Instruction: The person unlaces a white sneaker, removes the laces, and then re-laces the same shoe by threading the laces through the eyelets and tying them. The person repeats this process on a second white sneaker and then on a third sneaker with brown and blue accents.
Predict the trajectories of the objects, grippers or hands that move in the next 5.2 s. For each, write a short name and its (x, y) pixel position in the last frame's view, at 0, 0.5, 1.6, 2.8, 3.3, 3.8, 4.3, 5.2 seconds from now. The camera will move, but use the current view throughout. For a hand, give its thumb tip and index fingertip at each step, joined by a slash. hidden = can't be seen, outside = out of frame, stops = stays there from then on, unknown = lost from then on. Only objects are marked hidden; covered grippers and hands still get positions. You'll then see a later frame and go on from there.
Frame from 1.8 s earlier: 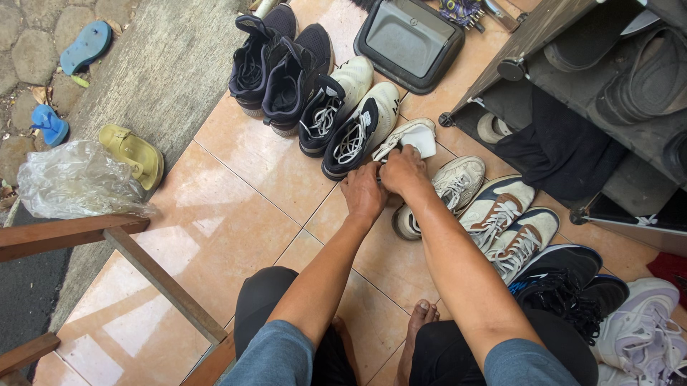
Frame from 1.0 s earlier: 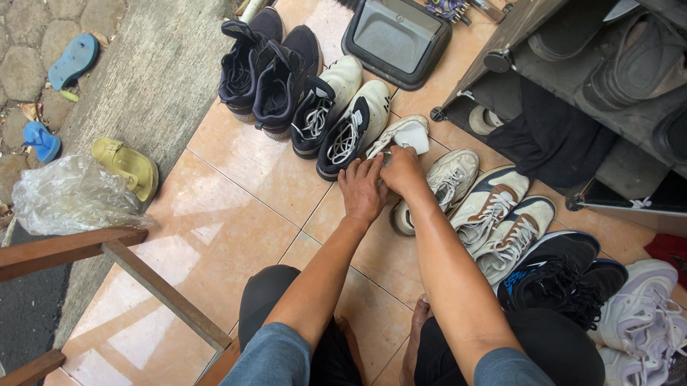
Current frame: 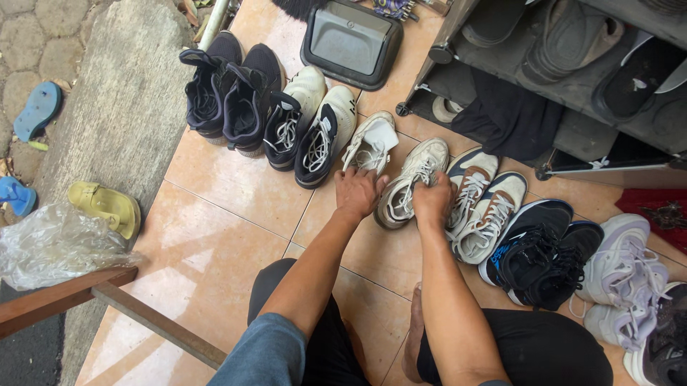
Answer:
worn white sneaker: (413, 182) (410, 186) (285, 160) (153, 263) (237, 243) (199, 250) (150, 269) (90, 178)
white shoelace: (419, 177) (412, 179) (343, 225) hidden hidden hidden (262, 298) hidden
left hand: (384, 181)/(375, 178) (389, 195)/(386, 185) (288, 253)/(243, 227) outside/(96, 357) outside/(163, 343) outside/(135, 343) outside/(96, 364) outside/(62, 333)
right hand: (422, 182)/(437, 173) (420, 186)/(427, 178) (390, 265)/(385, 225) unknown

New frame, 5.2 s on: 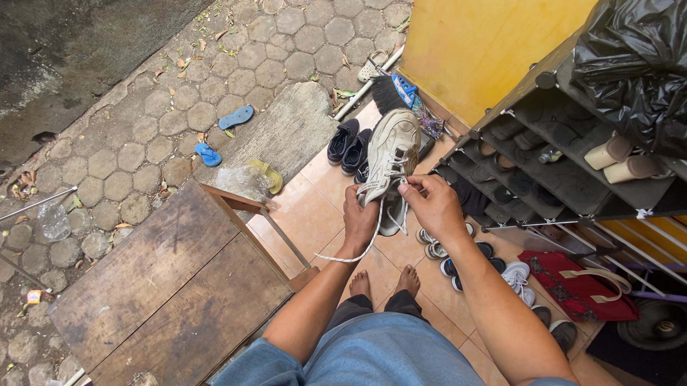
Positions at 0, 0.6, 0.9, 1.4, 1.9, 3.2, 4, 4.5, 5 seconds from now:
worn white sneaker: (391, 164) (399, 173) (399, 167) (405, 170) (408, 169) (420, 180) (406, 171) (404, 176) (404, 165)
white shoelace: (391, 188) (399, 192) (400, 189) (409, 191) (412, 189) (429, 195) (423, 173) (408, 188) (404, 181)
left hand: (376, 196)/(366, 188) (380, 200)/(373, 191) (388, 195)/(370, 183) (383, 194)/(372, 181) (384, 192)/(375, 184) (396, 205)/(388, 193) (391, 201)/(380, 194) (381, 202)/(378, 195) (386, 192)/(376, 186)
right hand: (403, 189)/(409, 181) (414, 192)/(413, 193) (418, 187)/(417, 188) (423, 172)/(426, 174) (429, 165)/(431, 165) (457, 140)/(462, 134) (442, 168)/(440, 176) (432, 193)/(430, 193) (413, 184)/(410, 174)

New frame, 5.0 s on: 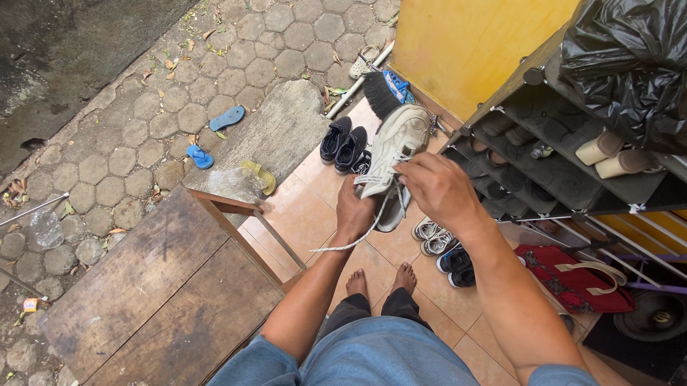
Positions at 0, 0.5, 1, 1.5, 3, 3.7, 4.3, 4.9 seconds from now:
worn white sneaker: (395, 161) (393, 160) (399, 172) (396, 171) (391, 169) (391, 174) (382, 171) (393, 172)
white shoelace: (394, 177) (401, 171) (394, 199) (393, 196) (394, 187) (402, 186) (387, 181) (388, 186)
left hand: (378, 189)/(368, 182) (375, 195)/(370, 183) (382, 197)/(371, 190) (380, 198)/(369, 191) (373, 197)/(362, 186) (370, 197)/(358, 186) (363, 202)/(358, 194) (382, 198)/(370, 190)
right hand: (402, 180)/(400, 170) (428, 156)/(427, 153) (399, 181)/(399, 178) (408, 182)/(394, 172) (401, 184)/(402, 184) (427, 190)/(427, 183) (390, 199)/(388, 197) (401, 183)/(399, 175)

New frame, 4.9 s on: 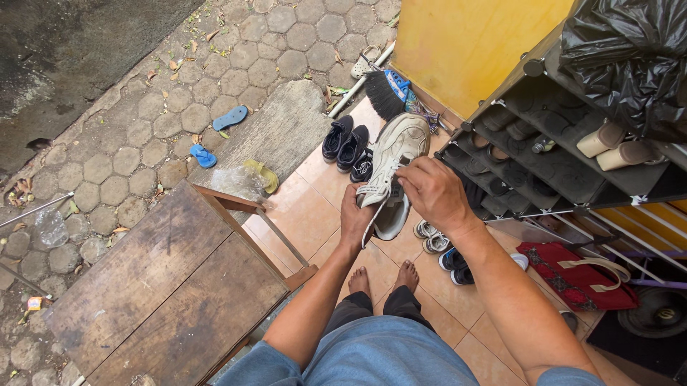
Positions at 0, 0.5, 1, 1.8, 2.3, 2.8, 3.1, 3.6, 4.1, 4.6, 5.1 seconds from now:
white shoelace: (389, 182) (398, 175) (393, 189) (395, 192) (405, 175) (411, 162) (401, 189) (387, 185) (396, 189) (405, 185) (411, 192)
left hand: (382, 195)/(371, 187) (379, 202)/(374, 186) (383, 201)/(374, 189) (380, 202)/(373, 190) (378, 202)/(369, 188) (372, 208)/(369, 190) (369, 203)/(367, 187) (376, 192)/(366, 183) (384, 204)/(364, 190) (386, 205)/(368, 191) (381, 204)/(369, 192)
right hand: (402, 179)/(399, 171) (417, 168)/(420, 165) (408, 180)/(405, 173) (410, 175)/(407, 169) (423, 173)/(417, 157) (457, 137)/(458, 136) (367, 243)/(358, 236) (408, 176)/(411, 171) (411, 184)/(416, 181) (420, 183)/(425, 175) (418, 185)/(412, 177)

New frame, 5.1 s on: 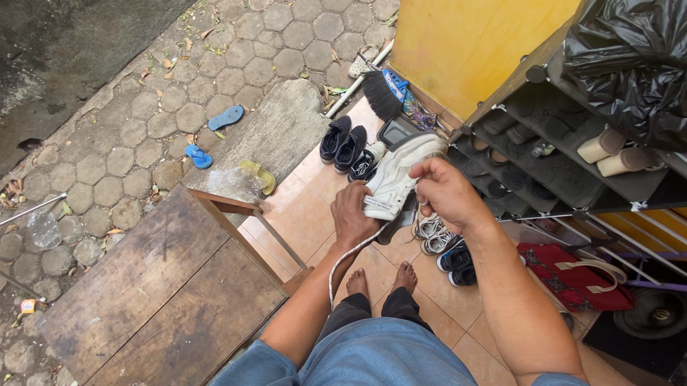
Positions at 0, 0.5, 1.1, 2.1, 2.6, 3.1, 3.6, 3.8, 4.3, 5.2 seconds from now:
white shoelace: (411, 193) (405, 188) (418, 189) (436, 165) (394, 189) (399, 181) (401, 203) (412, 187) (403, 208) (397, 198)
right hand: (418, 186)/(412, 177) (412, 195)/(416, 185) (438, 153)/(445, 148) (470, 141)/(472, 145) (412, 190)/(410, 184) (420, 158)/(420, 159) (404, 187)/(406, 180) (447, 144)/(441, 147) (409, 193)/(417, 189) (414, 170)/(416, 166)

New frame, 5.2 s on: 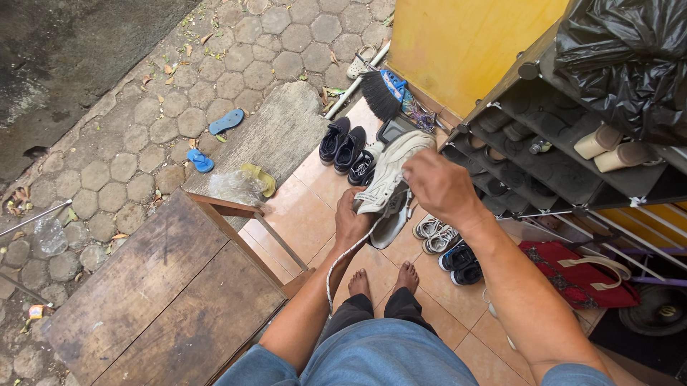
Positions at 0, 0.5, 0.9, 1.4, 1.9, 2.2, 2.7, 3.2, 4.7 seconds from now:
worn white sneaker: (394, 182) (383, 174) (383, 176) (379, 181) (372, 177) (378, 174) (384, 171) stops
white shoelace: (391, 200) (383, 193) (386, 191) (402, 185) (401, 171) (385, 179) (345, 198) (369, 192) (412, 175)
left hand: (376, 203)/(364, 191) (367, 198)/(358, 188) (367, 201)/(355, 191) (359, 199)/(350, 191) (356, 200)/(348, 192) (363, 199)/(354, 189) (371, 202)/(364, 187) (358, 195)/(357, 195) (361, 202)/(361, 193)
right hand: (407, 172)/(408, 168) (396, 193)/(397, 191) (396, 177)/(403, 179) (407, 188)/(417, 194) (431, 171)/(427, 181) (380, 211)/(383, 212) (391, 178)/(395, 169) (383, 203)/(384, 207) (447, 147)/(440, 157)

